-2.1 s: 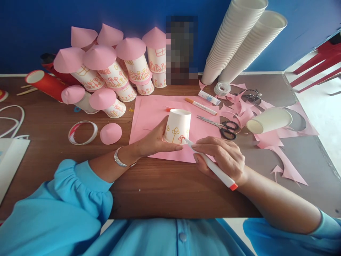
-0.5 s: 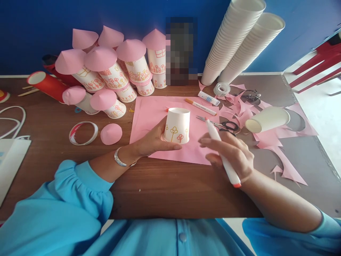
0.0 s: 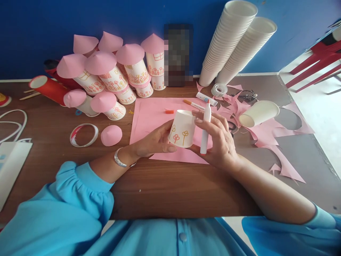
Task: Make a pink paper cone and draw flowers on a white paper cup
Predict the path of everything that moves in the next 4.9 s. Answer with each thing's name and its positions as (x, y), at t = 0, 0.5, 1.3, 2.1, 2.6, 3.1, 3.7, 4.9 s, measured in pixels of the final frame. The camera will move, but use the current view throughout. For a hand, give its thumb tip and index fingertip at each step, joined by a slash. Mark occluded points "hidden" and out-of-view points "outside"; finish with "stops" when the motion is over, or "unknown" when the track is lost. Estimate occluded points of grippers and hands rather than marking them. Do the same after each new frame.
white marker with red end: (206, 128) (220, 149) (207, 170) stops
left hand: (181, 152)/(189, 123) (184, 151)/(183, 125) (186, 151)/(182, 130) (186, 152)/(183, 128) (186, 153)/(183, 127) (187, 153)/(184, 128) (186, 153)/(184, 126) (188, 154)/(183, 129)
right hand: (187, 143)/(194, 122) (203, 154)/(199, 135) (193, 159)/(191, 160) (193, 158)/(191, 161) (196, 158)/(192, 161) (194, 157)/(190, 161) stops

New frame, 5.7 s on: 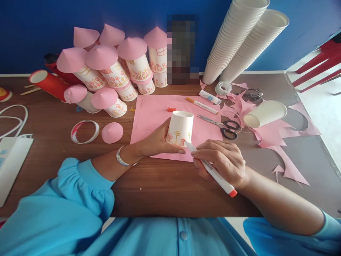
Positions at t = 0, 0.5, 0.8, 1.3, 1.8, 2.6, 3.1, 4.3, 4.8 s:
white marker with red end: (210, 169) (211, 167) (211, 167) (211, 167) (210, 169) (209, 124) (211, 132) (211, 167) (214, 169)
left hand: (189, 153)/(184, 128) (189, 153)/(186, 126) (189, 152)/(186, 125) (188, 151)/(186, 124) (187, 151)/(186, 124) (182, 148)/(187, 121) (188, 151)/(187, 124) stops
right hand: (196, 155)/(193, 158) (197, 153)/(195, 158) (197, 153)/(194, 157) (197, 153)/(195, 157) (196, 154)/(193, 159) (187, 144)/(198, 117) (195, 148)/(199, 126) (196, 158)/(196, 158) (198, 160)/(198, 159)

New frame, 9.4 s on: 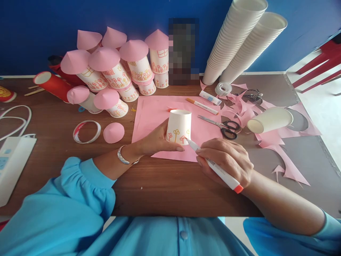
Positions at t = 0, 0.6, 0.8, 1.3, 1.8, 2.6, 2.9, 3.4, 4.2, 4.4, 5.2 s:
white marker with red end: (214, 166) (213, 168) (220, 170) (213, 122) (212, 125) (209, 170) (207, 167) (206, 165) (212, 167) (210, 167) (209, 164)
right hand: (199, 154)/(198, 157) (197, 156)/(195, 158) (205, 161)/(196, 162) (188, 145)/(198, 121) (192, 143)/(198, 122) (196, 161)/(193, 160) (195, 159)/(193, 158) (196, 157)/(193, 155) (200, 158)/(196, 158) (198, 157)/(194, 158) (198, 156)/(194, 157)

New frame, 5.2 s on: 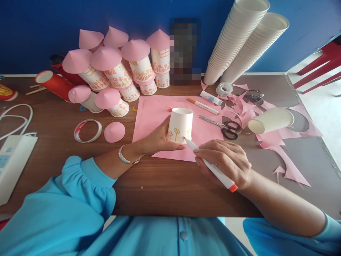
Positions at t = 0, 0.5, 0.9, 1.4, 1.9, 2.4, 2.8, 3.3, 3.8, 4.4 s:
white marker with red end: (210, 164) (210, 167) (209, 167) (210, 166) (210, 166) (211, 165) (211, 165) (211, 165) (209, 166) (222, 123)
right hand: (199, 156)/(195, 156) (198, 156)/(195, 158) (197, 158)/(193, 158) (198, 156)/(194, 156) (198, 156)/(195, 156) (199, 155)/(196, 156) (199, 155)/(196, 157) (199, 155)/(195, 157) (197, 156)/(194, 159) (195, 144)/(210, 122)

